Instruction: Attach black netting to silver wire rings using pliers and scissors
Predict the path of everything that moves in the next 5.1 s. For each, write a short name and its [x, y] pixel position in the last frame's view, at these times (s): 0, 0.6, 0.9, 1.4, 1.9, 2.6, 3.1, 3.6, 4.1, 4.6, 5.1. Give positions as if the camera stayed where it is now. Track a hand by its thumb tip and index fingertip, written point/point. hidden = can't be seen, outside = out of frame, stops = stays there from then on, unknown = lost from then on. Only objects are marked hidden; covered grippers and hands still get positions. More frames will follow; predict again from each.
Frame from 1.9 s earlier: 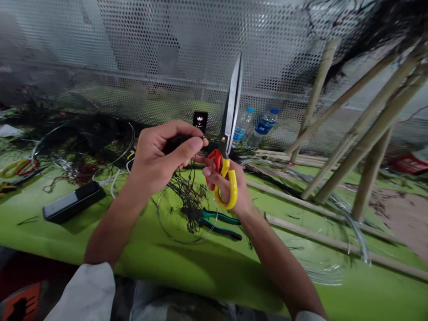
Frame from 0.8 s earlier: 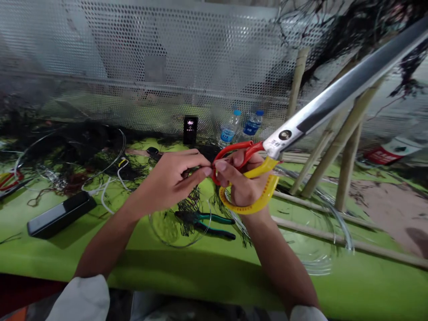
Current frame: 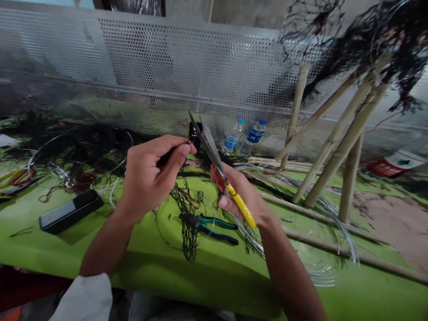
large scissors with red and yellow handles: [219, 168] [215, 175] [221, 166] [261, 149] [286, 155] [223, 169] [216, 175] [225, 158] [234, 149] [280, 151] [235, 167]
piece of black netting: [187, 210] [182, 210] [184, 210] [194, 219] [205, 219] [181, 211] [180, 213] [179, 214] [197, 215] [199, 215] [187, 206]
left hand: [188, 145]/[195, 150] [189, 154]/[194, 157] [192, 152]/[196, 159] [213, 166]/[216, 178] [220, 177]/[219, 184] [186, 142]/[189, 148] [192, 155]/[193, 159] [191, 154]/[190, 162] [206, 157]/[207, 165] [220, 182]/[218, 187] [198, 150]/[203, 152]
right hand: [213, 203]/[216, 185] [203, 195]/[221, 190] [206, 184]/[220, 189] [215, 169]/[231, 174] [223, 166]/[242, 174] [221, 192]/[221, 181] [210, 196]/[216, 187] [211, 171]/[223, 184] [206, 176]/[218, 177] [221, 168]/[240, 172] [234, 185]/[227, 172]

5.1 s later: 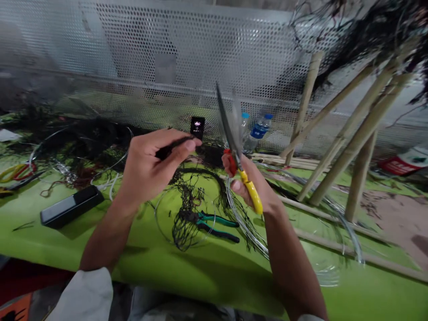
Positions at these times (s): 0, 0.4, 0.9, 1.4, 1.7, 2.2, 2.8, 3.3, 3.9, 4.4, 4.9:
large scissors with red and yellow handles: [237, 163] [219, 167] [214, 169] [210, 165] [219, 158] [220, 154] [282, 150] [286, 152] [215, 166] [212, 169] [220, 159]
piece of black netting: [185, 205] [162, 203] [170, 206] [171, 206] [173, 206] [178, 210] [201, 214] [196, 212] [174, 200] [177, 201] [177, 204]
left hand: [197, 145]/[203, 147] [189, 137]/[192, 148] [196, 147]/[198, 155] [195, 147]/[198, 155] [203, 147]/[204, 156] [198, 143]/[207, 150] [219, 172]/[211, 176] [214, 167]/[211, 171] [185, 140]/[191, 141] [187, 146]/[194, 145] [191, 147]/[192, 152]
right hand: [236, 183]/[228, 169] [212, 190]/[219, 177] [206, 193]/[214, 181] [205, 189]/[211, 183] [208, 174]/[212, 183] [195, 178]/[208, 179] [219, 165]/[240, 170] [235, 167]/[244, 174] [203, 193]/[217, 181] [202, 189]/[216, 185] [202, 172]/[218, 188]

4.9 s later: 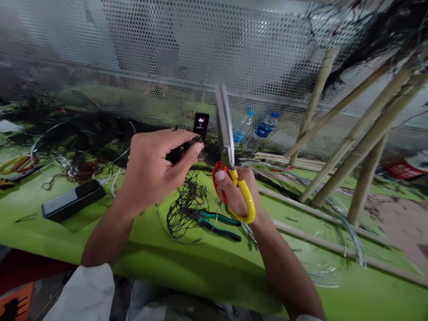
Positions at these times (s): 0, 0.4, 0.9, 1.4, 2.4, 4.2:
large scissors with red and yellow handles: [228, 158] [265, 144] [295, 148] [266, 153] [219, 167] hidden
piece of black netting: [184, 203] [188, 210] [203, 216] [189, 205] [183, 191] [181, 300]
left hand: [200, 144]/[200, 149] [213, 156]/[210, 164] [222, 172]/[222, 173] [217, 153]/[213, 160] [197, 141]/[200, 148] [166, 297]/[135, 140]
right hand: [210, 170]/[224, 187] [217, 169]/[234, 174] [224, 168]/[249, 173] [247, 192]/[239, 169] [209, 189]/[221, 182] [213, 228]/[210, 195]

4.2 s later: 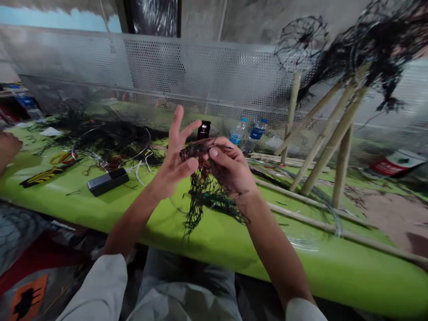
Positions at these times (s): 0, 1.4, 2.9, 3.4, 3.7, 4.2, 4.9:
piece of black netting: [199, 185] [204, 219] [199, 221] [204, 219] [205, 219] [210, 220] [210, 215]
left hand: [196, 166]/[182, 115] [212, 203]/[207, 198] [210, 197]/[205, 194] [200, 184]/[202, 170] [199, 190]/[201, 183] [204, 193]/[203, 200] [200, 178]/[199, 180]
right hand: [213, 149]/[212, 145] [210, 194]/[212, 197] [207, 197]/[209, 196] [226, 195]/[225, 194] [233, 192]/[232, 192] [208, 182]/[208, 169] [213, 179]/[210, 181]

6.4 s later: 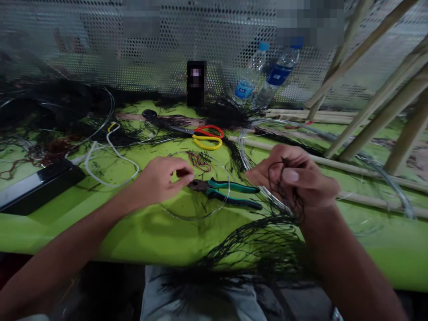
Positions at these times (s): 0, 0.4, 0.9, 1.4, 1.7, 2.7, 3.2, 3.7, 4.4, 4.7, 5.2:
piece of black netting: [257, 243] [270, 251] [262, 244] [241, 246] [231, 245] [224, 230] [221, 226] [213, 241] [209, 236] hidden hidden
small silver wire ring: [190, 185] [191, 184] [190, 170] [193, 162] [196, 164] [196, 159] [195, 159] [191, 172] [192, 176] [192, 178] [190, 173]
left hand: [196, 179]/[195, 179] [200, 219]/[198, 213] [205, 195]/[203, 195] [198, 180]/[199, 180] [203, 188]/[200, 186] [204, 186]/[201, 187] [207, 189]/[204, 190] [197, 205]/[195, 210] [202, 212]/[195, 217] [196, 212]/[199, 217] [201, 197]/[204, 207]
right hand: [278, 169]/[273, 177] [258, 184]/[253, 186] [247, 176]/[247, 181] [216, 186]/[215, 190] [202, 195]/[202, 202] [304, 143]/[306, 135] [300, 140]/[302, 133] [301, 139]/[306, 132] [292, 136]/[293, 130] unknown

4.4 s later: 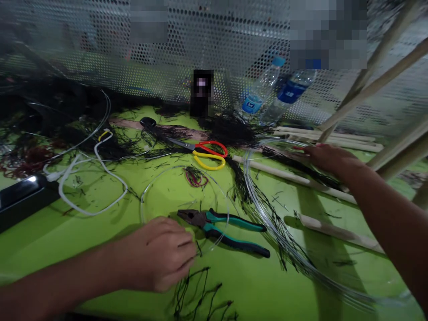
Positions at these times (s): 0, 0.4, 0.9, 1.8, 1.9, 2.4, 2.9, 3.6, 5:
piece of black netting: [201, 294] hidden hidden [200, 306] [201, 309] [199, 303] [200, 314] [201, 312] [203, 317]
small silver wire ring: [185, 208] [186, 206] [184, 202] [184, 196] [186, 198] [184, 202] [187, 206] [192, 206] [188, 201]
left hand: [194, 256]/[185, 261] [187, 253]/[191, 259] [195, 237]/[197, 247] [200, 235]/[199, 229] [199, 235]/[198, 231] [197, 240]/[198, 243] [190, 243]/[192, 235] [201, 244]/[202, 244] [200, 236]/[201, 233]

